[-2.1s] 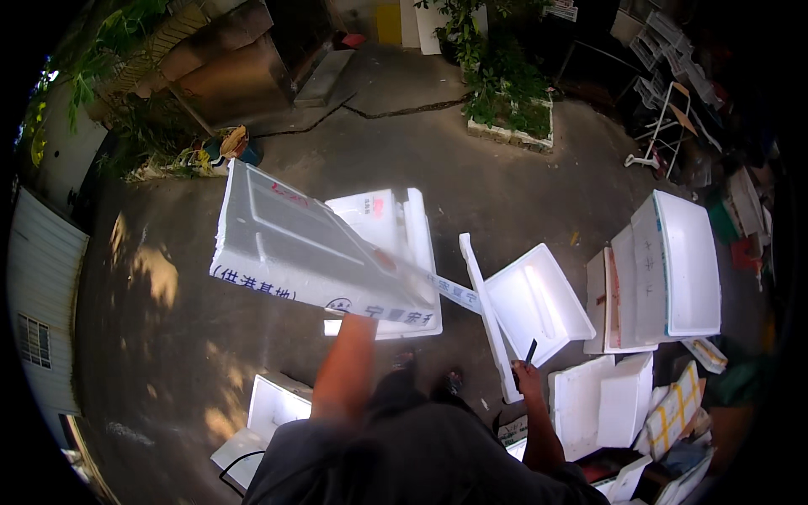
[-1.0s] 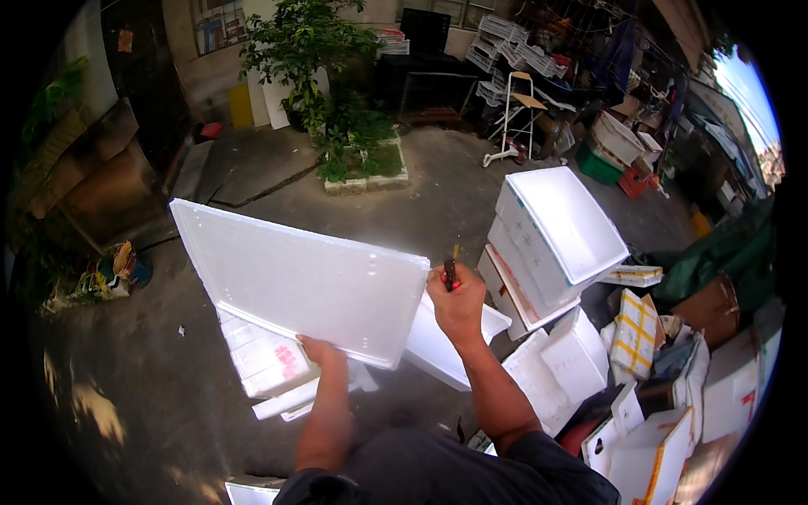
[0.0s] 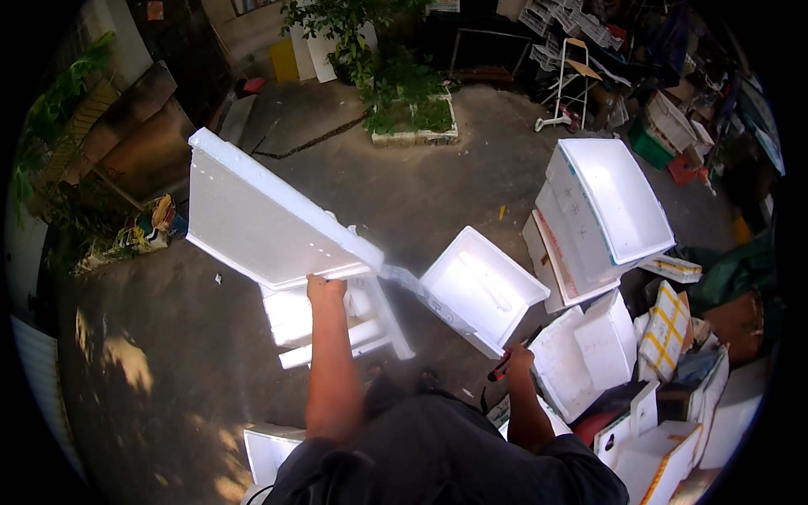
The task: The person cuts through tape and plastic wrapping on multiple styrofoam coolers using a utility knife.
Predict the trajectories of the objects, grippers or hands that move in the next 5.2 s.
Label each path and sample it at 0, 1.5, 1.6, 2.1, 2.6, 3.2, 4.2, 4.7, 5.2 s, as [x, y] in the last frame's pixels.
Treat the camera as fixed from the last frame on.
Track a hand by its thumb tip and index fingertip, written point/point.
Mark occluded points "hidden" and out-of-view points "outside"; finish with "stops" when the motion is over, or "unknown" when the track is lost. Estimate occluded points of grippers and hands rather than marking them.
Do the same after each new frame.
white styrofoam lid: [271, 217] [453, 169] [464, 174] [460, 194] [458, 214] [487, 183] [498, 203] [531, 229] [540, 279]
red and black utility knife: [510, 361] [555, 277] [559, 280] [554, 301] [521, 334] [547, 311] [561, 333] [597, 353] [618, 367]
long narrow styrofoam strip: [389, 316] [439, 277] [443, 277] [418, 324] [406, 314] [405, 266] [428, 278] [407, 292] [314, 228]
clear tape with blue lettering: [423, 297] [423, 217] [420, 220] [411, 240] [418, 231] [418, 242] [433, 214] [354, 197] [302, 189]
left hand: [308, 260]/[316, 242] [405, 224]/[406, 202] [405, 228]/[408, 218] [377, 226]/[391, 221] [401, 251]/[403, 232] [360, 302]/[390, 259] [434, 226]/[418, 207] [315, 194]/[326, 201] [212, 152]/[221, 158]
right hand: [512, 345]/[509, 349] [548, 266]/[539, 254] [551, 270]/[541, 257] [545, 288]/[537, 281] [523, 298]/[512, 294] [550, 284]/[542, 273] [571, 309]/[564, 296] [604, 329]/[599, 313] [621, 352]/[620, 341]

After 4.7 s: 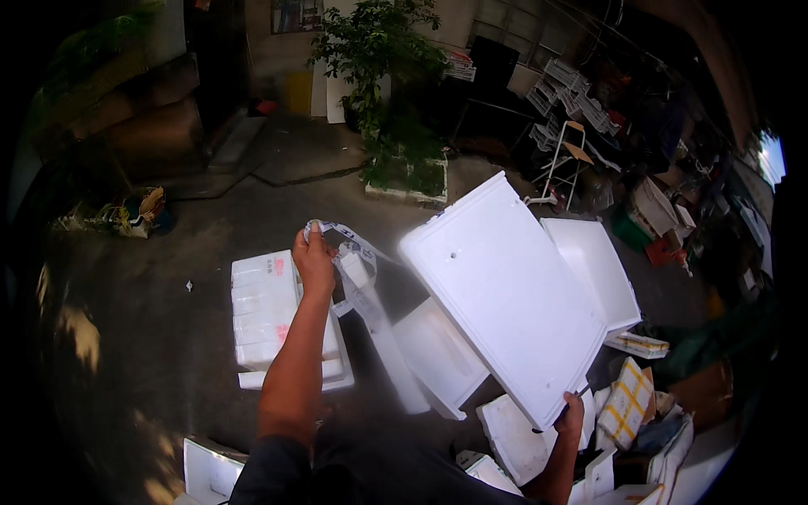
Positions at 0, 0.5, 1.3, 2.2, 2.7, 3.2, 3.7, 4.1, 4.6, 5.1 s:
white styrofoam lid: [508, 297] [509, 345] [504, 337] [342, 251] [304, 298] [270, 344] [248, 355] [238, 356] [272, 356] [291, 344]
red and black utility knife: [558, 418] [578, 433] [585, 399] [461, 322] [438, 369] [418, 384] [373, 354] [350, 330] [402, 377] [413, 327]
long narrow styrofoam strip: [381, 335] [305, 257] [200, 312] [242, 498] [212, 413] [191, 392] [171, 384] [159, 362] [223, 443] [249, 431]
clear tape with blue lettering: [350, 236] [302, 217] [132, 298] outside [203, 410] [206, 370] [195, 370] [178, 382] [218, 442] [251, 406]
left hand: [314, 224]/[322, 234] [229, 158]/[236, 166] [67, 334]/[75, 333] outside [193, 410]/[197, 412] [242, 379]/[220, 344] [202, 365]/[187, 342] [177, 399]/[161, 379] [229, 455]/[229, 462] [265, 412]/[266, 420]
right hand: [567, 395]/[564, 381] [583, 419]/[582, 409] [584, 380]/[585, 373] [442, 297]/[443, 297] [413, 339]/[420, 319] [399, 366]/[395, 351] [364, 375]/[354, 340] [342, 363]/[336, 338] [384, 377]/[384, 349] [391, 334]/[393, 303]

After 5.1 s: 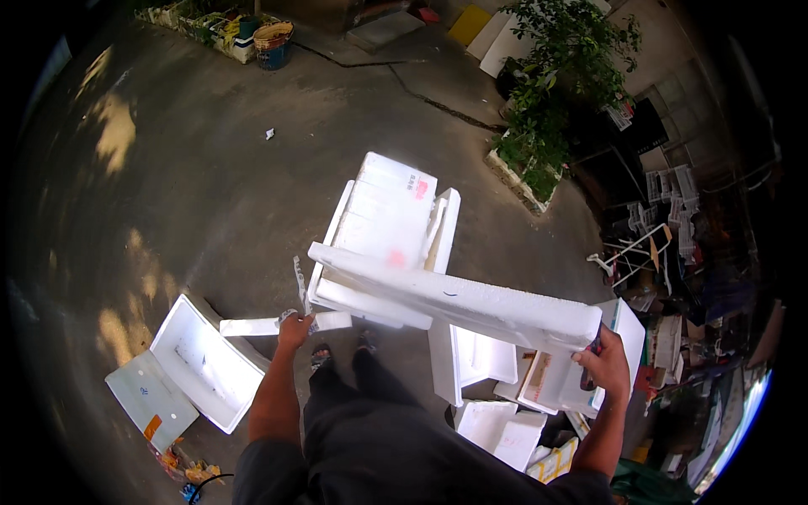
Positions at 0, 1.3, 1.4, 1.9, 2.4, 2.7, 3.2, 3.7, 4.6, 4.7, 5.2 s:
white styrofoam lid: [452, 300] [369, 313] [368, 315] [368, 313] [365, 317] [365, 316] [371, 316] [366, 315] [388, 308] stops
red and black utility knife: [591, 362] [423, 303] [421, 308] [415, 316] [404, 316] [392, 312] [413, 313] [402, 310] [374, 327] [371, 329] [354, 338]
long narrow styrofoam strip: [280, 326] [301, 300] [300, 302] [295, 301] [301, 303] [299, 295] [299, 296] [296, 293] [325, 331] [324, 323] [342, 263]
clear tape with blue lettering: [298, 300] [307, 296] [307, 296] [313, 289] [314, 286] [311, 286] [335, 320] [325, 320] [300, 328] [303, 326] [293, 344]
left hand: [313, 316]/[303, 321] [341, 308]/[327, 307] [342, 309]/[328, 307] [341, 312]/[326, 307] [343, 310]/[328, 308] [348, 297]/[324, 307] [336, 296]/[320, 304] [326, 293]/[312, 307] [268, 305]/[285, 316] [263, 297]/[288, 303] [238, 303]/[287, 320]
right hand: [576, 359]/[579, 332] [414, 318]/[421, 301] [414, 324]/[424, 310] [403, 329]/[411, 314] [393, 326]/[401, 315] [381, 320]/[389, 311] [406, 323]/[414, 322] [391, 312]/[401, 318] [365, 366]/[373, 366] [357, 373]/[364, 368] [334, 335]/[336, 325]

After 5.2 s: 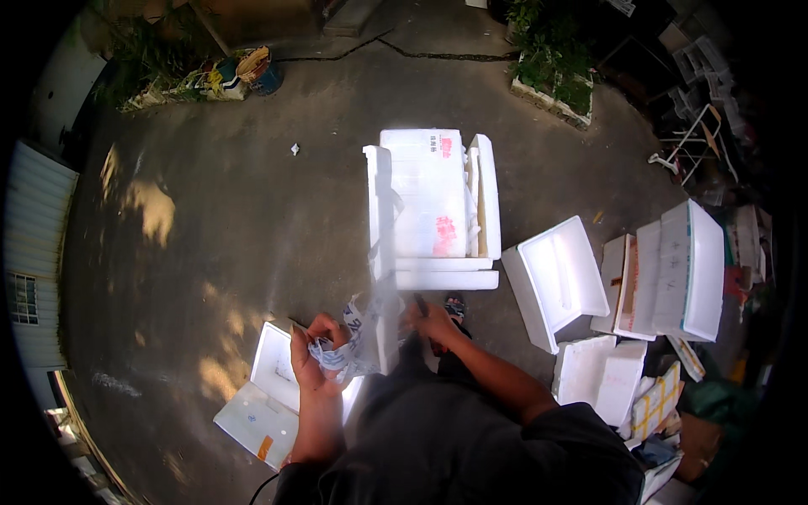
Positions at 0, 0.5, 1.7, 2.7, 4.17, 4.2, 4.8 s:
red and black utility knife: [425, 316] [414, 278] [499, 308] hidden [559, 261] [559, 260] [562, 269]
long narrow styrofoam strip: [381, 252] [411, 226] [443, 272] [433, 262] [471, 301] [471, 301] [454, 277]
clear tape with blue lettering: [341, 347] [397, 346] [472, 333] [498, 323] [543, 266] [542, 266] [554, 241]
left hand: [284, 328]/[330, 328] [310, 346]/[373, 347] [434, 283]/[439, 271] [448, 277]/[439, 263] [429, 324]/[439, 301] [429, 324]/[439, 302] [431, 297]/[438, 284]
right hand: [405, 319]/[406, 308] [395, 296]/[390, 283] [486, 326]/[482, 311] [500, 300]/[505, 297] [543, 249]/[536, 247] [542, 249]/[536, 246] [564, 247]/[568, 244]

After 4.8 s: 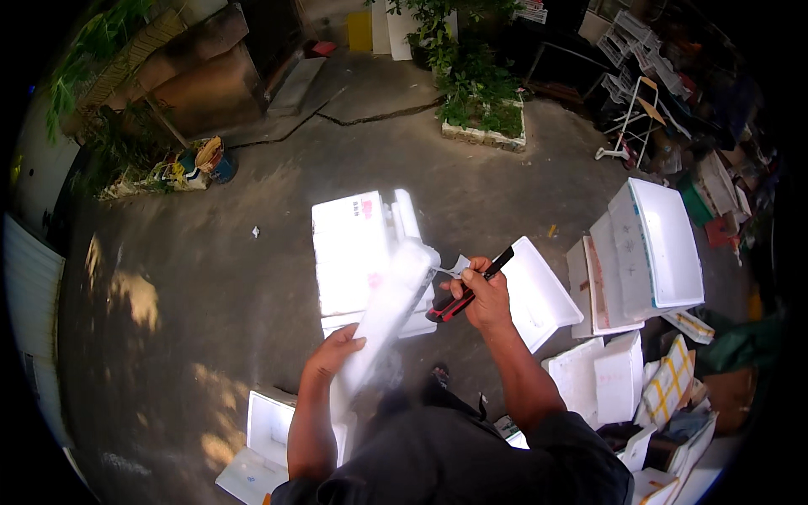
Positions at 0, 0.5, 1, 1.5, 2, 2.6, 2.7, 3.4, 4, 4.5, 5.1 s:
red and black utility knife: [467, 292] [516, 300] [607, 329] [575, 454] outside outside outside outside [452, 480] [480, 466] [476, 452]
long narrow styrofoam strip: [384, 322] [342, 315] [274, 321] [301, 267] [389, 244] [473, 295] [478, 299] [462, 309] [460, 372] [452, 352] [449, 336]
clear tape with blue lettering: [452, 269] [443, 325] [465, 339] [518, 358] [510, 431] [349, 489] [338, 486] outside [422, 469] [433, 443] hidden
left hand: [364, 343]/[372, 331] [325, 308]/[338, 303] [225, 316]/[237, 308] [261, 255]/[278, 253] [364, 206]/[374, 206] [475, 251]/[476, 255] [484, 256]/[483, 259] [464, 275]/[463, 279] [464, 344]/[458, 349] [448, 332]/[450, 334] [447, 320]/[453, 329]
right hand: [464, 271]/[467, 267] [537, 272]/[539, 270] [629, 307]/[625, 310] [594, 443]/[591, 444] outside outside outside outside [462, 467]/[464, 462] [482, 451]/[484, 442] [474, 436]/[474, 433]

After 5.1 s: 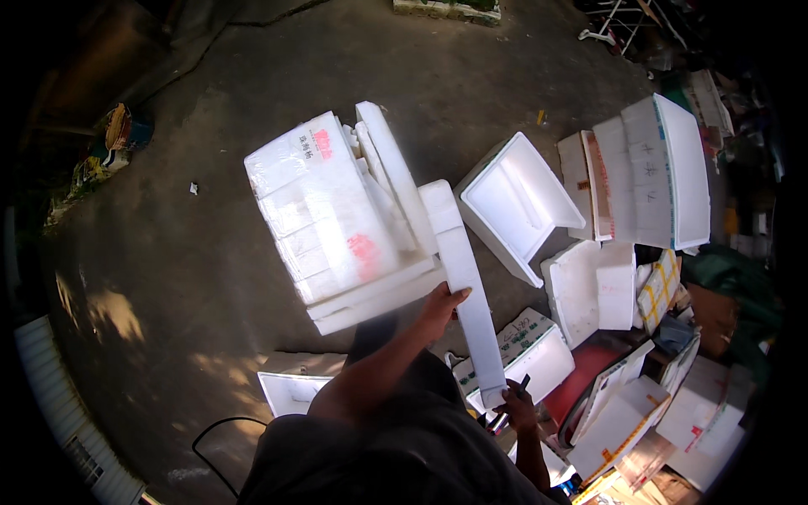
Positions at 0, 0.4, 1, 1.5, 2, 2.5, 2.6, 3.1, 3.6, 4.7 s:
red and black utility knife: [509, 407] [507, 394] [486, 333] [447, 303] [466, 284] [426, 253] [431, 247] [439, 251] [416, 238] [469, 193]
long narrow styrofoam strip: [465, 290] [460, 275] [423, 233] [398, 210] [405, 219] [413, 207] [419, 207] [417, 206] [407, 207] [416, 201]
left hand: [467, 287]/[473, 290] [473, 286]/[471, 298] [429, 268]/[424, 257] [410, 262]/[427, 267] [419, 271]/[440, 270] [429, 270]/[437, 268] [434, 272]/[436, 265] [431, 268]/[439, 275] [420, 258]/[438, 268] [428, 248]/[444, 258]
right hand: [505, 393]/[502, 383] [502, 378]/[499, 369] [472, 331]/[477, 320] [436, 308]/[451, 292] [464, 291]/[473, 286] [438, 260]/[434, 251] [439, 258]/[437, 246] [444, 254]/[443, 242] [431, 234]/[430, 230] [476, 202]/[475, 191]

